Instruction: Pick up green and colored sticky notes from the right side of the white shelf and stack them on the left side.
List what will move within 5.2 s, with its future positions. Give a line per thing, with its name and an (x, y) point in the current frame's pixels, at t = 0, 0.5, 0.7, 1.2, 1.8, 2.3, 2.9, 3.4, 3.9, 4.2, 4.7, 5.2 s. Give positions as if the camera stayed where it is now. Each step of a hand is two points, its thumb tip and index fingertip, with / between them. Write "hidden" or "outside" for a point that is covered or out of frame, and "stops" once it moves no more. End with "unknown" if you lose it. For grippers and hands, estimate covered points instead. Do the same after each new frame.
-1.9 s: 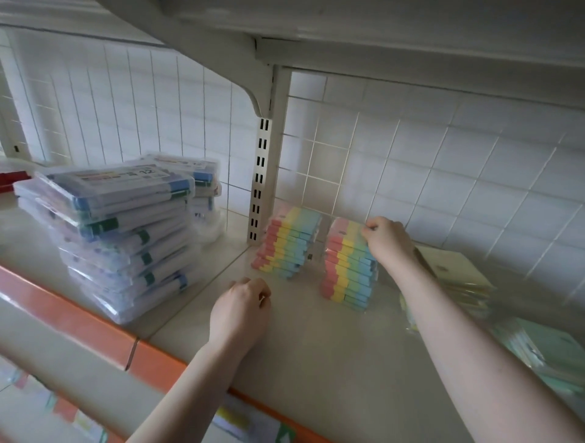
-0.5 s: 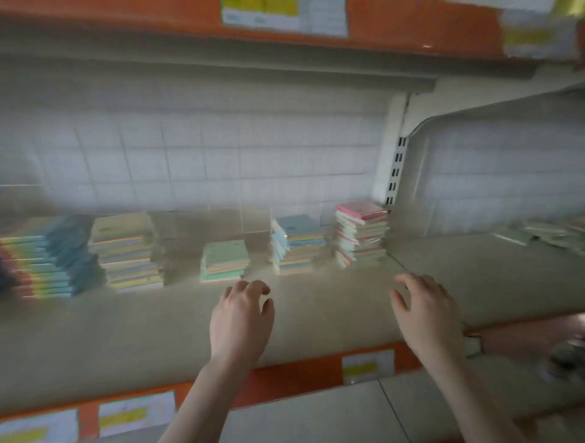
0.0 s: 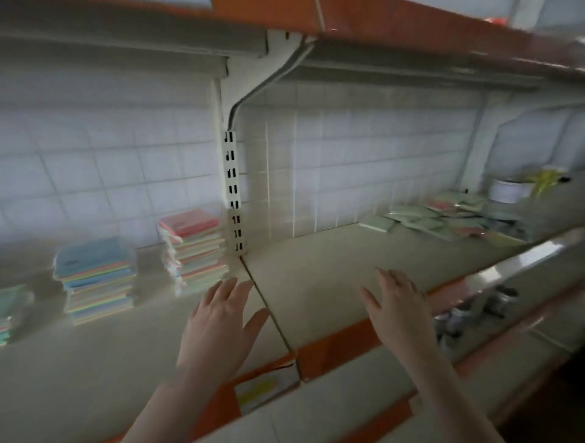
green sticky note pad: hidden (426, 225) (426, 225) (426, 225) (428, 224) (428, 229) (425, 237) (436, 237) (432, 236) (383, 249) (276, 287) (188, 314)
rainbow striped sticky note pad: hidden (465, 224) (465, 224) (465, 224) (464, 226) (469, 225) (471, 225) (491, 220) (474, 218) (432, 222) (341, 246) (272, 253)
left hand: (268, 301)/(252, 270) (365, 246)/(341, 226) (394, 238)/(369, 221) (433, 215)/(410, 207) (425, 218)/(420, 230) (438, 234)/(427, 228) (427, 239)/(417, 231) (433, 243)/(432, 228) (427, 235)/(427, 224) (374, 247)/(376, 239) (272, 279)/(260, 274) (167, 314)/(167, 303)
right hand: (364, 291)/(377, 276) (437, 235)/(442, 225) (464, 222)/(465, 214) (481, 206)/(474, 203) (464, 228)/(453, 211) (467, 230)/(458, 214) (469, 230)/(457, 203) (486, 236)/(491, 195) (478, 223)/(476, 215) (433, 232)/(436, 219) (348, 261)/(340, 250) (280, 276)/(270, 256)

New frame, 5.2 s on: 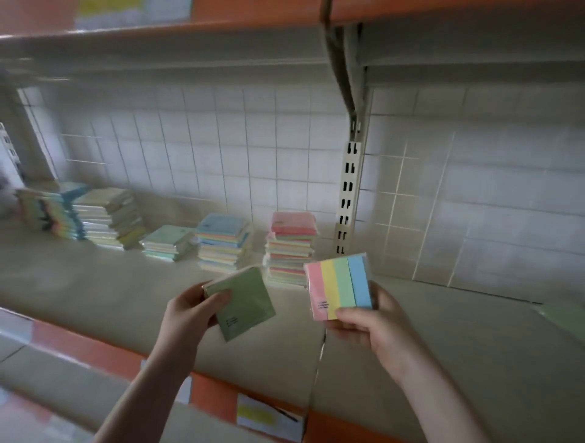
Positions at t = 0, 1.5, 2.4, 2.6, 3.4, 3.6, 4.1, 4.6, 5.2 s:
green sticky note pad: (241, 302) (1, 232) outside outside outside (17, 237) (131, 230) (176, 233) (161, 227)
rainbow striped sticky note pad: (338, 287) (63, 211) (51, 181) (39, 182) stops
left hand: (227, 293)/(229, 285) (10, 226)/(14, 225) outside outside outside/(1, 221) (25, 228)/(26, 227) (134, 222)/(126, 220) (174, 223)/(174, 215) (148, 249)/(147, 234)
right hand: (335, 316)/(335, 289) (57, 217)/(58, 208) (38, 178)/(55, 178) (36, 179)/(41, 181) (97, 193)/(104, 195) (131, 207)/(138, 207) (209, 222)/(217, 224) (236, 230)/(234, 225) (247, 268)/(248, 260)

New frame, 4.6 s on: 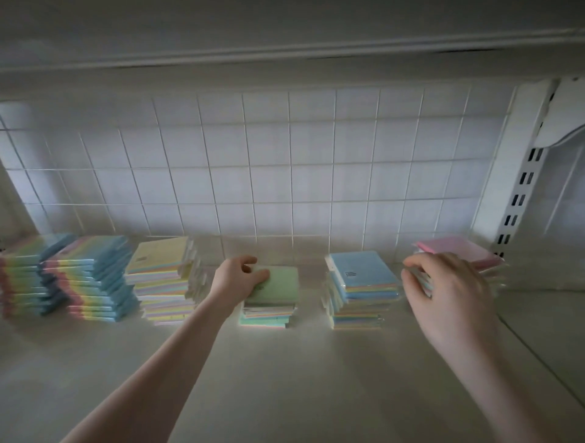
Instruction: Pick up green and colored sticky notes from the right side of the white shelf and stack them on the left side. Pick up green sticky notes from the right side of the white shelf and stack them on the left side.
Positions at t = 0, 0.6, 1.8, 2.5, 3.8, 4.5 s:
left hand: (268, 273)/(255, 261) (267, 320)/(256, 298) outside outside outside outside
right hand: (410, 275)/(411, 270) (432, 323)/(436, 313) outside outside outside outside

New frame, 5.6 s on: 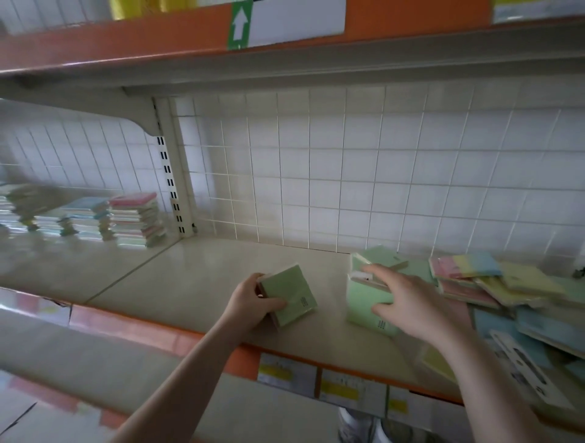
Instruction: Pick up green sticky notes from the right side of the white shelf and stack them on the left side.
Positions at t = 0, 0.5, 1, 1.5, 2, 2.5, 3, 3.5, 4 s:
green sticky note pad: (288, 295) (232, 279) (101, 252) (67, 265) outside outside outside outside (49, 206)
green sticky note pad: (371, 303) (314, 290) (178, 257) (124, 247) (38, 216) (24, 193) (42, 209) (27, 204) hidden
left hand: (286, 305)/(277, 282) (230, 275)/(228, 269) (99, 241)/(103, 247) (73, 251)/(72, 255) (12, 233)/(14, 234) outside outside (19, 204)/(14, 207) (70, 198)/(73, 198)
right hand: (375, 302)/(358, 262) (316, 279)/(323, 275) (193, 249)/(199, 248) (132, 240)/(149, 238) (58, 211)/(66, 207) (48, 191)/(45, 189) (70, 203)/(76, 198) (63, 211)/(57, 210) (73, 233)/(74, 237)

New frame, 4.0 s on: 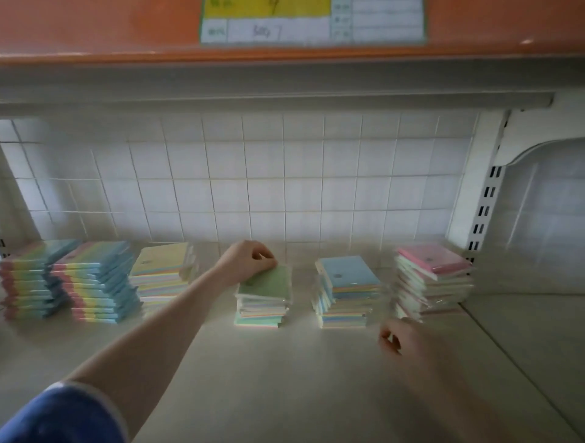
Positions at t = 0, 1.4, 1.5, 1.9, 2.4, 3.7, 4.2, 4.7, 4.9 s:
left hand: (274, 262)/(273, 261) (450, 395)/(419, 355) (495, 396)/(457, 354) outside outside outside outside outside outside
right hand: (380, 330)/(378, 335) outside outside outside outside outside outside outside outside

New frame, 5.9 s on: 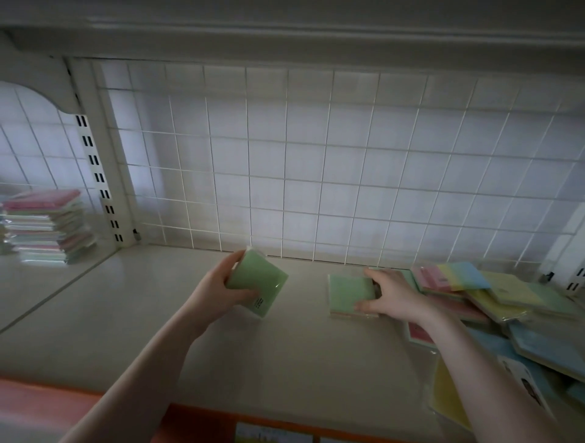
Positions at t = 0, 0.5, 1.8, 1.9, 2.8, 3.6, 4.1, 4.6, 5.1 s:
green sticky note pad: (257, 281) (244, 270) outside outside outside outside outside outside outside
green sticky note pad: (352, 295) (352, 292) outside outside outside outside hidden hidden hidden
left hand: (259, 298)/(251, 252) (244, 279)/(238, 262) outside outside outside outside outside outside outside
right hand: (349, 307)/(356, 277) (354, 290)/(364, 272) outside/(2, 255) outside outside outside outside outside (8, 286)/(8, 269)

